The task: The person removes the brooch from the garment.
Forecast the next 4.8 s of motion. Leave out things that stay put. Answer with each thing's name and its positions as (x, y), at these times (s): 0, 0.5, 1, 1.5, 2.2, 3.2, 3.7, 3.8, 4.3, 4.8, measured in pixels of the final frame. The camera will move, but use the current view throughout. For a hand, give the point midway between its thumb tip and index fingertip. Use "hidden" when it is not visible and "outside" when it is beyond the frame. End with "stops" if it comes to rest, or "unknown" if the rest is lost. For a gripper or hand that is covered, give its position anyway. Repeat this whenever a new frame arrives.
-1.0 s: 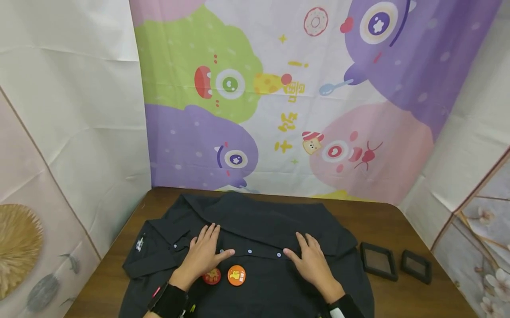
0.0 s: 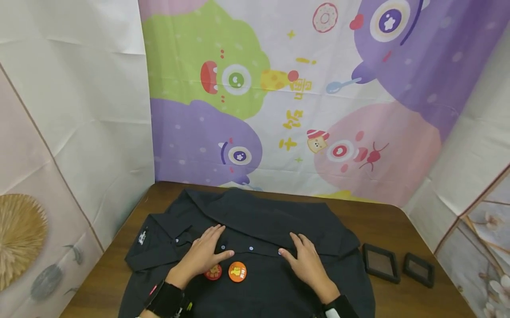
left hand: (229, 234) (229, 237) (229, 242) (231, 245) (228, 247) (227, 253) (226, 257) (226, 257) stops
right hand: (281, 237) (277, 238) (274, 241) (273, 239) (267, 240) (258, 245) (253, 248) (252, 248) (245, 255) (242, 257)

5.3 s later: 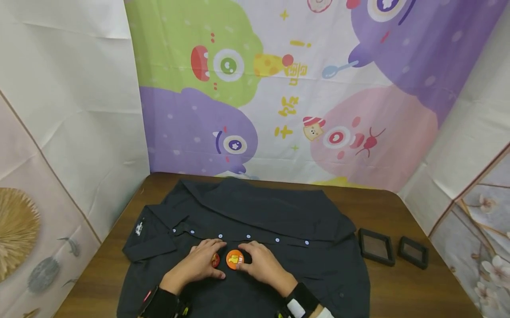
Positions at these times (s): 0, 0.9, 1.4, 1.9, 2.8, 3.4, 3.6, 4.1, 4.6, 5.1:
right hand: (236, 252) (231, 257) (231, 257) (232, 255) (228, 258) (227, 259) (228, 259) (230, 259) stops

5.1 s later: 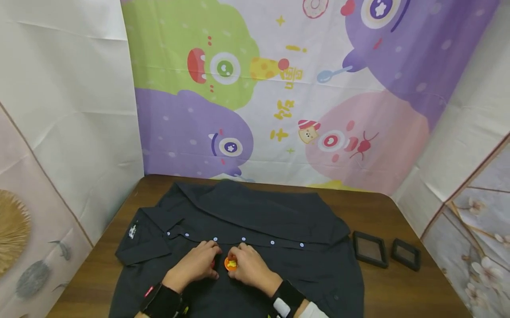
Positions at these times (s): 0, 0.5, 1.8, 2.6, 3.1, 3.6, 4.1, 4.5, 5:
round orange brooch: (231, 264) (231, 264) (233, 262) (232, 259) (231, 258) (230, 256) (230, 255) stops
left hand: (219, 262) (219, 262) (223, 258) (225, 252) (224, 252) (226, 249) stops
right hand: (228, 262) (228, 263) (227, 260) (226, 258) (226, 257) (226, 254) (227, 252) stops

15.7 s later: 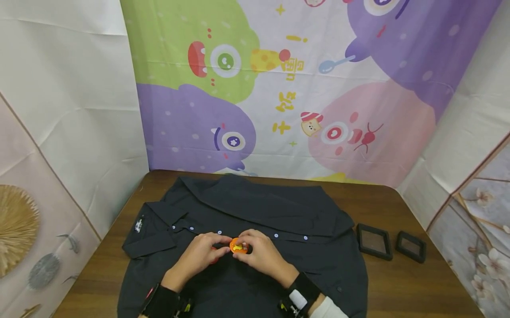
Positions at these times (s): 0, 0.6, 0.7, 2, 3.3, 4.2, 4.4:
round orange brooch: (237, 246) (238, 246) (239, 245) (242, 246) (246, 249) (253, 246) (254, 245)
left hand: (231, 241) (231, 241) (231, 241) (232, 246) (229, 256) stops
right hand: (233, 246) (234, 246) (235, 245) (238, 244) (240, 247) (246, 244) (247, 244)

